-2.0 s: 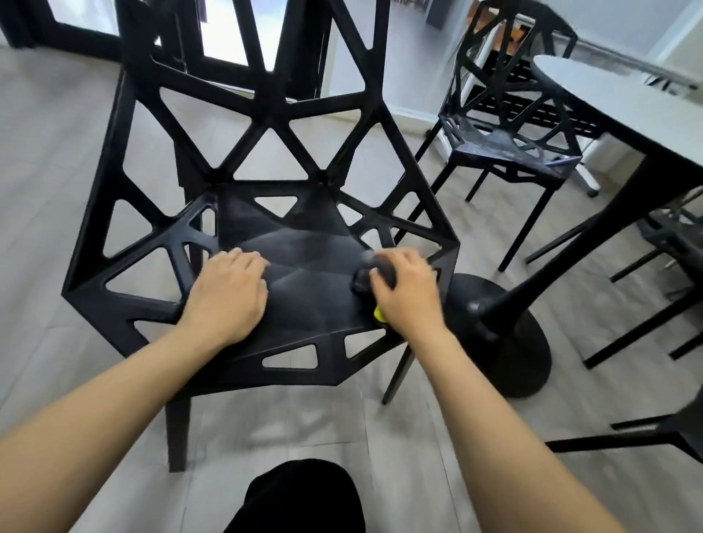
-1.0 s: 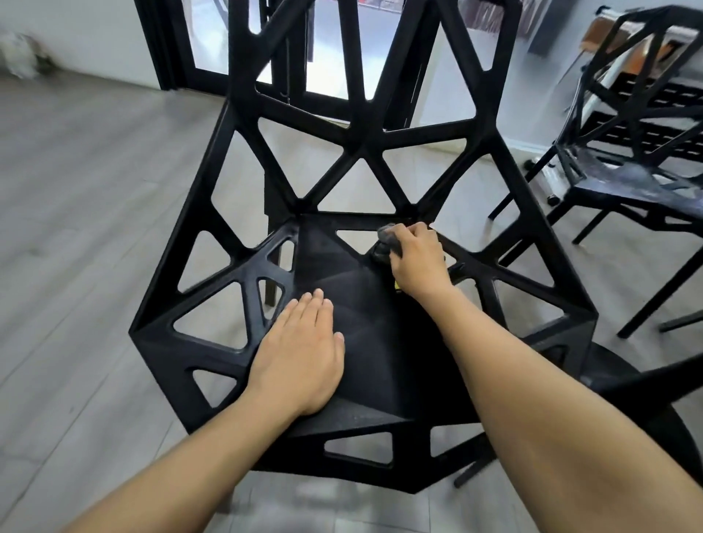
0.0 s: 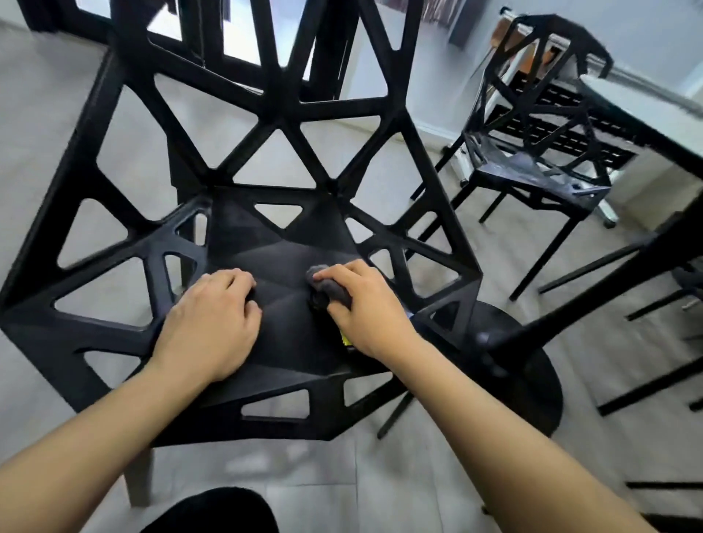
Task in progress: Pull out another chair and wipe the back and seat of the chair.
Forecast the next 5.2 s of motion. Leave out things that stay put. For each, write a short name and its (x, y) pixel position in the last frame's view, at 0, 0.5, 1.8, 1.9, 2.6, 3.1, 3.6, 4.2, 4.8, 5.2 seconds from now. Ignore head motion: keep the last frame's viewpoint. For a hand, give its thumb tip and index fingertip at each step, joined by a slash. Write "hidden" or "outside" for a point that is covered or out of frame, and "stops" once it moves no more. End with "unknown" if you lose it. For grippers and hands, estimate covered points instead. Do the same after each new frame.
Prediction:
grey and yellow cleaning cloth: (330, 296) (391, 304) (342, 204) (353, 214) (417, 285) (418, 327) (426, 337) (456, 280) (412, 249) (379, 234)
left hand: (251, 301)/(250, 292) (318, 275)/(316, 249) (325, 274)/(323, 242) (325, 274)/(323, 243) (323, 274)/(320, 246) (317, 275)/(317, 251) (318, 274)/(321, 249) (348, 268)/(347, 241) (348, 266)/(334, 235) (351, 266)/(337, 234)
right hand: (333, 303)/(317, 279) (402, 320)/(382, 292) (345, 206)/(339, 203) (363, 216)/(355, 211) (422, 295)/(411, 271) (423, 337)/(423, 311) (433, 351)/(438, 319) (456, 290)/(462, 266) (414, 253)/(412, 237) (390, 248)/(382, 231)

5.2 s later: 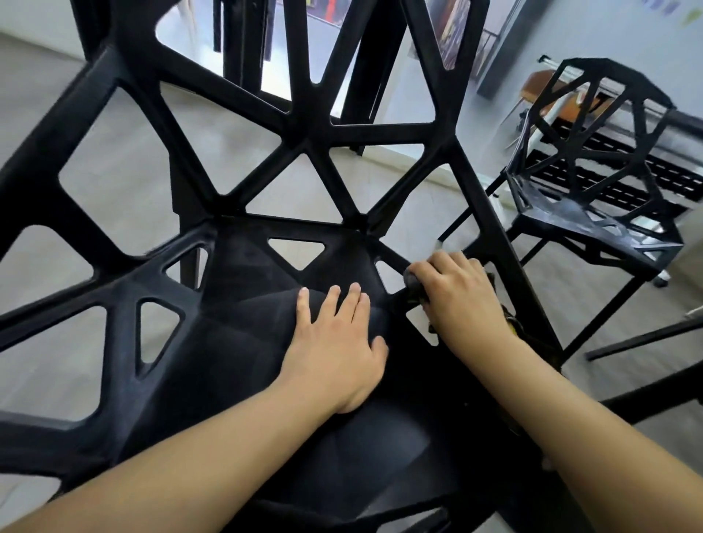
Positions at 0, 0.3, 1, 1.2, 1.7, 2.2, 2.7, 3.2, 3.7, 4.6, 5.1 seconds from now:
grey and yellow cleaning cloth: (416, 288) (396, 240) (335, 250) (319, 251) (299, 279) (237, 403) (10, 493) (255, 487) (409, 439) (520, 289) (469, 190)
left hand: (379, 330)/(363, 285) (382, 331)/(366, 286) (316, 339)/(310, 309) (186, 380)/(175, 364) outside/(16, 374) outside/(1, 363) outside (81, 428)/(121, 370) (255, 409)/(269, 371) (355, 299)/(353, 263) (372, 279)/(359, 246)
right hand: (429, 306)/(421, 285) (368, 233)/(368, 235) (329, 251)/(320, 240) (318, 257)/(313, 240) (296, 283)/(296, 260) (236, 399)/(222, 338) outside/(54, 432) (260, 505)/(288, 442) (415, 459)/(417, 413) (513, 301)/(524, 265) (467, 187)/(471, 192)

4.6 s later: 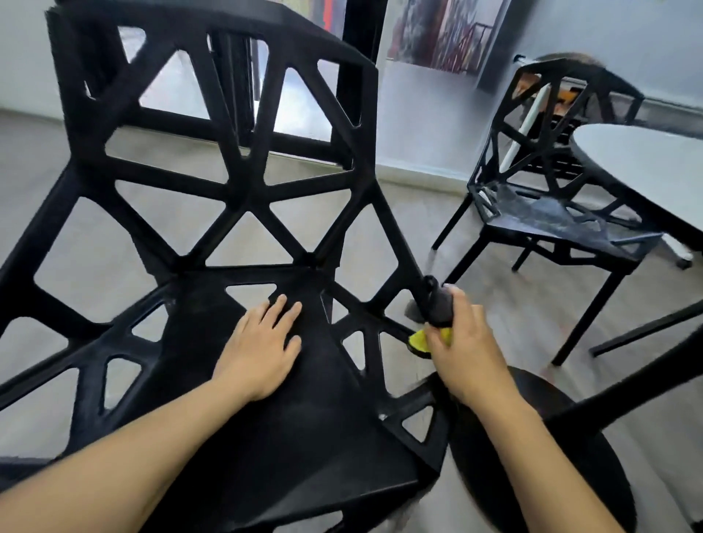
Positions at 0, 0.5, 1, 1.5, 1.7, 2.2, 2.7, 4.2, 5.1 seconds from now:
grey and yellow cleaning cloth: (433, 313) (393, 225) (391, 213) (385, 227) (356, 264) (303, 304) (301, 310) (234, 298) (284, 311)
left hand: (297, 333)/(297, 300) (305, 316)/(303, 285) (301, 357)/(305, 316) (290, 376)/(276, 331) (280, 374)/(276, 333) (276, 373)/(275, 335) (274, 374)/(275, 335) (157, 411)/(160, 383) (158, 408)/(161, 382)
right hand: (425, 326)/(437, 291) (389, 224)/(397, 225) (390, 203)/(398, 211) (393, 240)/(392, 226) (355, 273)/(358, 263) (311, 305)/(311, 296) (311, 302)/(312, 295) (229, 312)/(237, 284) (294, 328)/(298, 299)

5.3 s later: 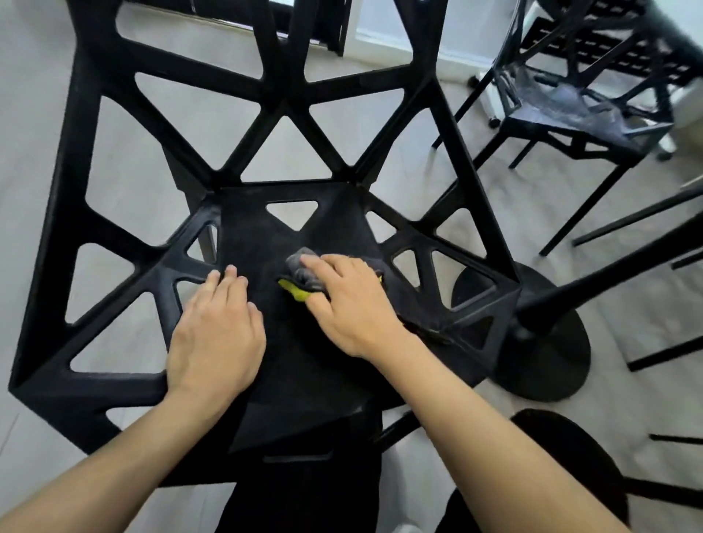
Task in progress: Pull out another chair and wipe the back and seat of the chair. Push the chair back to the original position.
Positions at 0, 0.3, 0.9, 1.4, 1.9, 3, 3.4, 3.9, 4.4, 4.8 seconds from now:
grey and yellow cleaning cloth: (305, 275) (367, 245) (390, 231) (419, 287) (445, 296) (313, 376) (335, 358) hidden hidden hidden
left hand: (243, 310)/(235, 289) (247, 311)/(237, 286) (247, 307)/(238, 283) (241, 310)/(234, 284) (262, 318)/(258, 287) (205, 407)/(235, 358) (68, 456)/(159, 368) unknown
right hand: (313, 293)/(308, 262) (377, 261)/(375, 226) (390, 248)/(390, 225) (427, 311)/(424, 272) (448, 319)/(455, 280) (306, 427)/(312, 373) (329, 407)/(338, 344) unknown

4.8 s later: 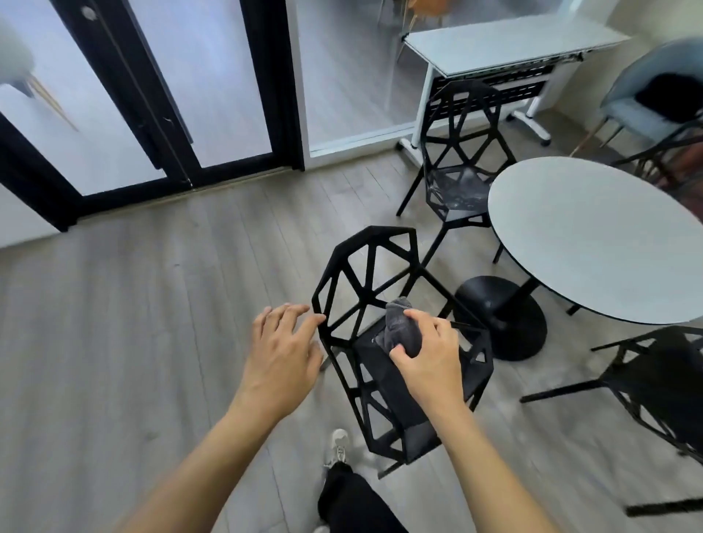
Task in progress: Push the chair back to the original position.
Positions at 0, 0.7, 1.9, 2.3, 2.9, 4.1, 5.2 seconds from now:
grey and yellow cleaning cloth: (402, 327) (412, 262) (329, 273) (303, 295) (284, 405) (448, 461) (449, 317)
black geometric lattice chair: (393, 341) (393, 341) (394, 344) (377, 347) (363, 375) (429, 385) (449, 376)
left hand: (310, 344)/(318, 323) (342, 245)/(354, 239) (354, 242)/(371, 245) (315, 253)/(331, 252) (255, 334)/(269, 329) (370, 374)/(369, 362) (380, 274)/(390, 271)
right hand: (397, 345)/(406, 312) (404, 271)/(422, 255) (323, 270)/(340, 272) (280, 299)/(303, 291) (267, 408)/(280, 396) (438, 478)/(437, 459) (431, 330)/(462, 308)

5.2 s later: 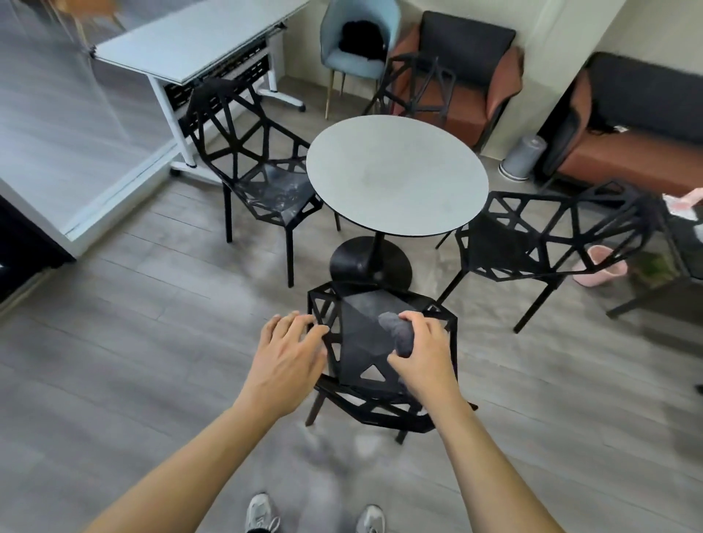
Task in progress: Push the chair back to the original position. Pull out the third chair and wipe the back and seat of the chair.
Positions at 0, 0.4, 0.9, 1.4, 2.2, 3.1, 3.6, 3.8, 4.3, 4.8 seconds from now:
grey and yellow cleaning cloth: (398, 333) (305, 310) (279, 234) (241, 159) (247, 123) (286, 135) (300, 152) (302, 154) (299, 172) (290, 201)
left hand: (319, 349)/(320, 334) (241, 314)/(249, 300) (211, 232)/(217, 226) (181, 163)/(185, 157) (197, 138)/(198, 132) (224, 172)/(214, 164) (214, 169)/(213, 167) (209, 161)/(212, 161) (195, 151)/(202, 153) (202, 148)/(209, 150)
right hand: (393, 355)/(401, 317) (300, 331)/(312, 293) (273, 252)/(280, 221) (239, 174)/(243, 149) (245, 135)/(247, 114) (287, 142)/(286, 127) (294, 148)/(298, 137) (296, 150)/(302, 138) (295, 166)/(306, 159) (290, 193)/(306, 189)

